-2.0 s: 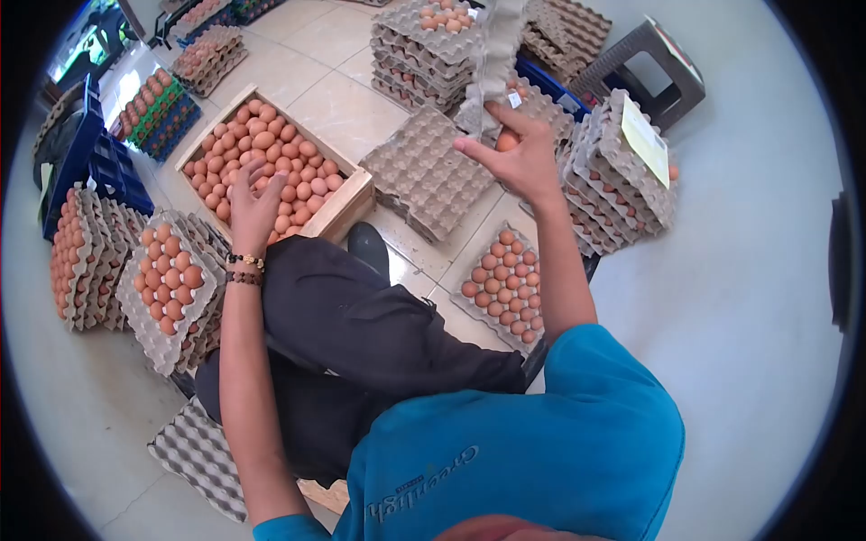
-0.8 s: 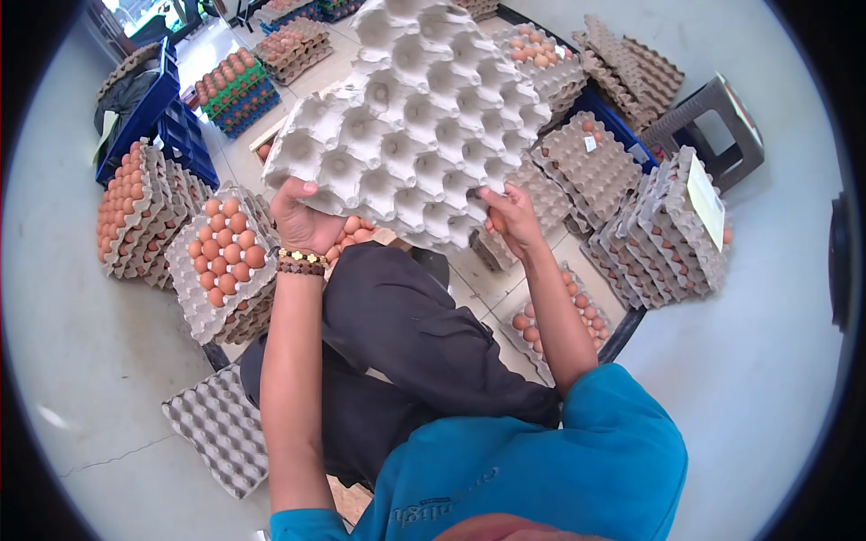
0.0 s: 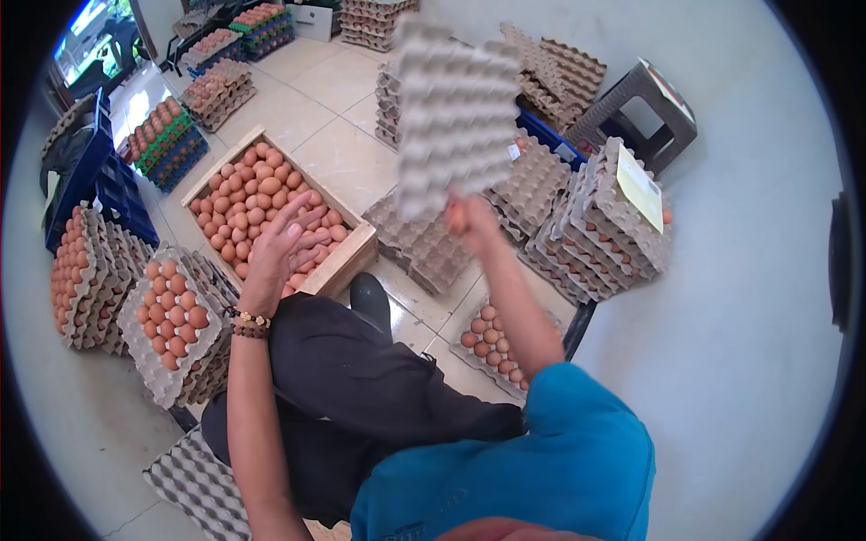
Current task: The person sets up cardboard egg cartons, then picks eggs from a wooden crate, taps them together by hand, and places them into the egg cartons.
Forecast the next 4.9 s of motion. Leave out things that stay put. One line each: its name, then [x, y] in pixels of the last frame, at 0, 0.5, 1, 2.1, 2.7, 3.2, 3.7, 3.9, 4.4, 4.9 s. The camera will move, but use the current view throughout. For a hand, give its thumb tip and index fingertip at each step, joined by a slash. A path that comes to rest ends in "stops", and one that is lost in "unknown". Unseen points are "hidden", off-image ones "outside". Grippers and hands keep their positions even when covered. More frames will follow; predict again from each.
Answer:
torn grey egg tray: [453, 119] [477, 86] stops
torn brown egg tray: [422, 241] [422, 241] [423, 225] [421, 208] [363, 216] [303, 225] [398, 217] [453, 215] [481, 203] [545, 47]
brown egg: [456, 216] hidden hidden hidden hidden hidden hidden hidden [504, 304] [539, 126]
left hand: [298, 223]/[308, 196] [324, 241]/[323, 220] [323, 243]/[323, 227] [323, 247]/[320, 226] [208, 219]/[263, 189] [225, 254]/[253, 220] [361, 307]/[352, 204] [364, 304]/[371, 211] [267, 218]/[277, 207] [275, 216]/[286, 207]
right hand: [452, 188]/[448, 193] [466, 223]/[466, 227] [466, 258]/[471, 263] [485, 240]/[486, 239] [456, 270]/[461, 254] [418, 284]/[417, 267] [434, 273]/[424, 256] [459, 270]/[451, 253] [494, 282]/[494, 274] [555, 94]/[540, 98]

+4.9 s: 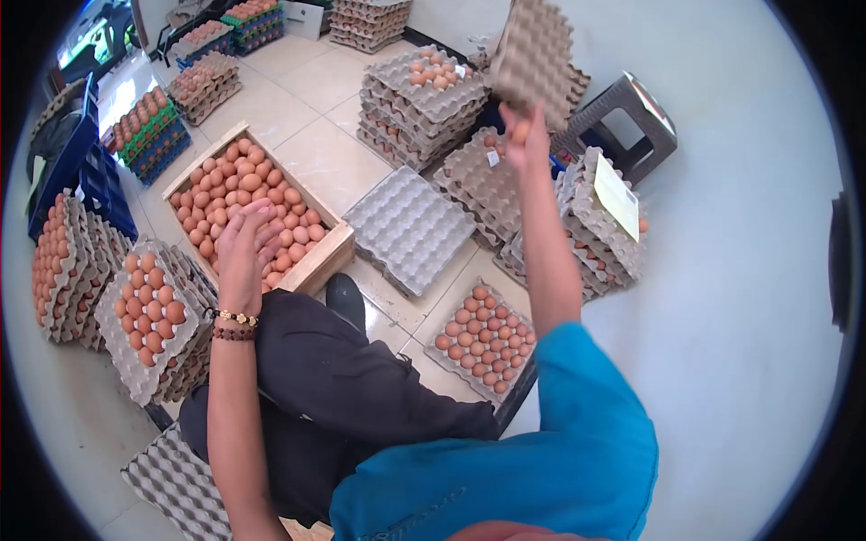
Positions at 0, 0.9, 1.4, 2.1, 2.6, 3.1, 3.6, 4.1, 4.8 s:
torn brown egg tray: [532, 57] [545, 84] stops
grey egg tray: [410, 227] [409, 226] [410, 223] [399, 198] [347, 173] [265, 213] [287, 212] [300, 201] [306, 201]
grey egg tray: hidden hidden hidden hidden hidden hidden [260, 188] [296, 184] [295, 190]
brown egg: [520, 133] hidden hidden [431, 230] [407, 241] [372, 257] [321, 281] [343, 266] [343, 258]
left hand: [257, 209]/[268, 201] [266, 212]/[270, 203] [267, 214]/[271, 206] [277, 215]/[280, 207] [255, 195]/[277, 181] [273, 223]/[259, 202] [297, 237]/[277, 207] [305, 250]/[279, 199] [292, 234]/[283, 192]
right hand: [538, 103]/[522, 105] [433, 265]/[445, 273] [438, 256]/[443, 265] [421, 202]/[421, 216] [398, 219]/[389, 218] [317, 267]/[333, 270] [289, 291]/[288, 260] [315, 274]/[313, 253] [313, 259]/[316, 239]

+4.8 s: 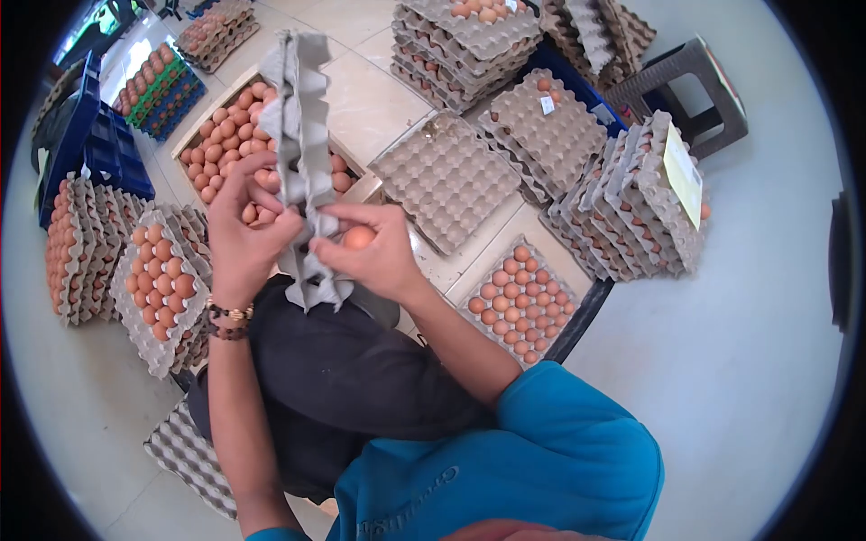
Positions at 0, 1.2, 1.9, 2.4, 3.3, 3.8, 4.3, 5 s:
grey egg tray: [314, 162] [471, 164] [453, 214] [505, 152] [607, 308] [472, 244] [481, 213] [569, 234]
grey egg tray: [286, 162] [175, 149] [181, 138] [190, 176] [441, 159] [438, 170] stops
brown egg: [359, 239] [516, 263] [504, 273] hidden hidden [512, 307] [568, 294] [631, 277]
left hand: [289, 215]/[277, 160] [79, 267]/[83, 232] [78, 272]/[87, 230] [130, 214]/[132, 201] [391, 186]/[380, 172] [449, 262]/[450, 225] [416, 272]/[431, 230] [350, 213]/[356, 153]
right hand: [319, 244]/[325, 214] [528, 230]/[516, 225] [516, 244]/[502, 232] [542, 233]/[522, 208] [616, 295]/[612, 325] [465, 305]/[476, 296] [468, 271]/[527, 214] [591, 268]/[641, 224]

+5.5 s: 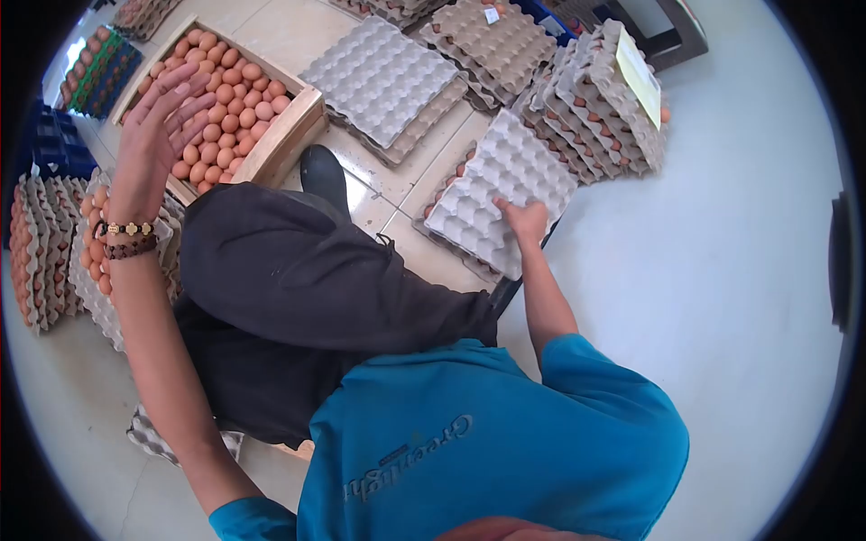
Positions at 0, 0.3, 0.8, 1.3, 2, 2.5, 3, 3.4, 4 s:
grey egg tray: [501, 193] [484, 213] [482, 209] [480, 208] [479, 219] stops
brown egg: hidden hidden hidden hidden [501, 215] [482, 209] [472, 208] hidden hidden
left hand: [175, 86]/[198, 67] [163, 96]/[182, 81] [169, 97]/[188, 84] [173, 89]/[195, 73] [167, 99]/[188, 82] [167, 108]/[188, 90] [160, 112]/[176, 91] [121, 111]/[122, 101] [55, 123]/[70, 114]
right hand: [499, 204]/[526, 210] [481, 213]/[504, 222] [478, 214]/[500, 220] [476, 213]/[501, 218] [516, 197]/[497, 197] [476, 212]/[486, 201] [470, 214]/[475, 208] [428, 157]/[433, 144] [220, 127]/[202, 99]

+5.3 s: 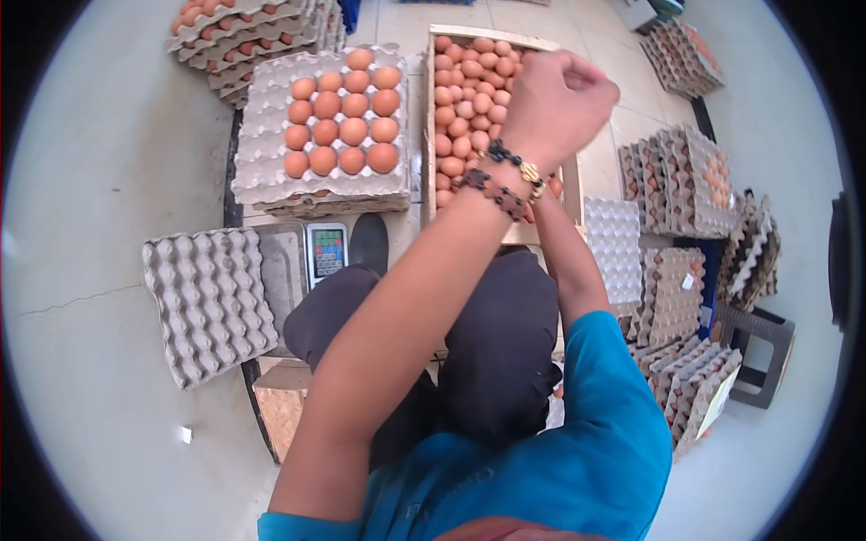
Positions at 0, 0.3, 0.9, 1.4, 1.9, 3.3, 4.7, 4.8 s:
brown egg: hidden hidden hidden hidden hidden [484, 82] [268, 160] [268, 161]
brown egg: hidden hidden hidden hidden hidden [610, 102] [590, 88] [583, 87]
brown egg: hidden hidden hidden hidden hidden [658, 125] [605, 98] [602, 98]
left hand: [607, 90]/[596, 87] [607, 93]/[596, 91] [610, 100]/[600, 96] [609, 102]/[600, 97] [597, 106]/[588, 101] [487, 37]/[533, 58] [277, 172]/[270, 151] [276, 171]/[271, 150]
right hand: [486, 143]/[510, 120] [488, 144]/[512, 121] [512, 164]/[535, 152] [504, 164]/[514, 150] [508, 164]/[520, 153] [680, 133]/[630, 75] [609, 72]/[590, 64] [612, 72]/[588, 62]

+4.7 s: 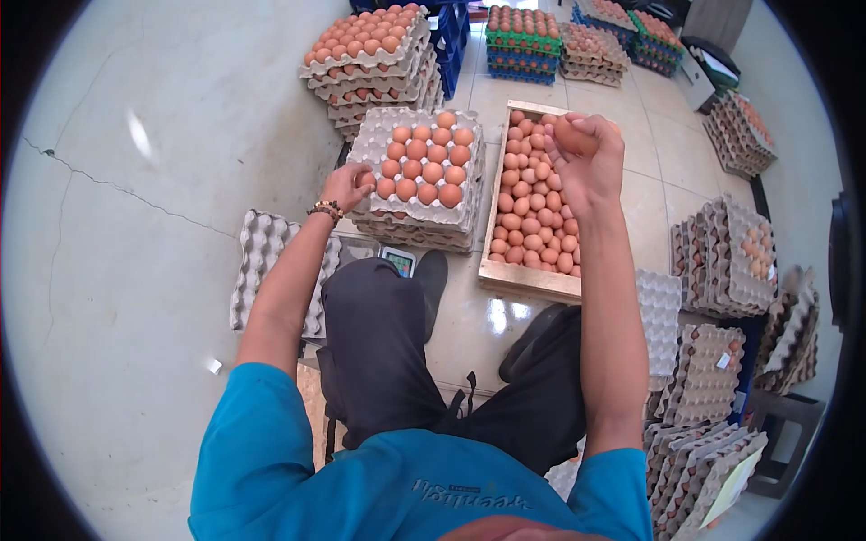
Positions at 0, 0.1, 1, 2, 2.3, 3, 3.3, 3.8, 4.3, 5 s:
brown egg: [571, 134] [563, 133] [411, 120] hidden hidden [371, 167] stops
brown egg: [590, 143] [586, 142] [543, 134] [506, 143] [496, 129] [366, 140] [376, 149] stops
left hand: [371, 189]/[369, 172] [370, 188]/[369, 173] [412, 128]/[415, 103] [481, 156]/[486, 113] [505, 145]/[508, 114] [375, 145]/[368, 130] [377, 152]/[375, 141] [326, 223]/[328, 244] [331, 345]/[333, 358] [335, 341]/[337, 353]
right hand: [580, 120]/[574, 118] [579, 119]/[569, 116] [514, 139]/[511, 122] [518, 131]/[509, 127] [548, 126]/[531, 126] [580, 120]/[549, 126] [570, 120]/[547, 129] [550, 250]/[566, 236] [523, 214]/[546, 190] [560, 187]/[571, 171]

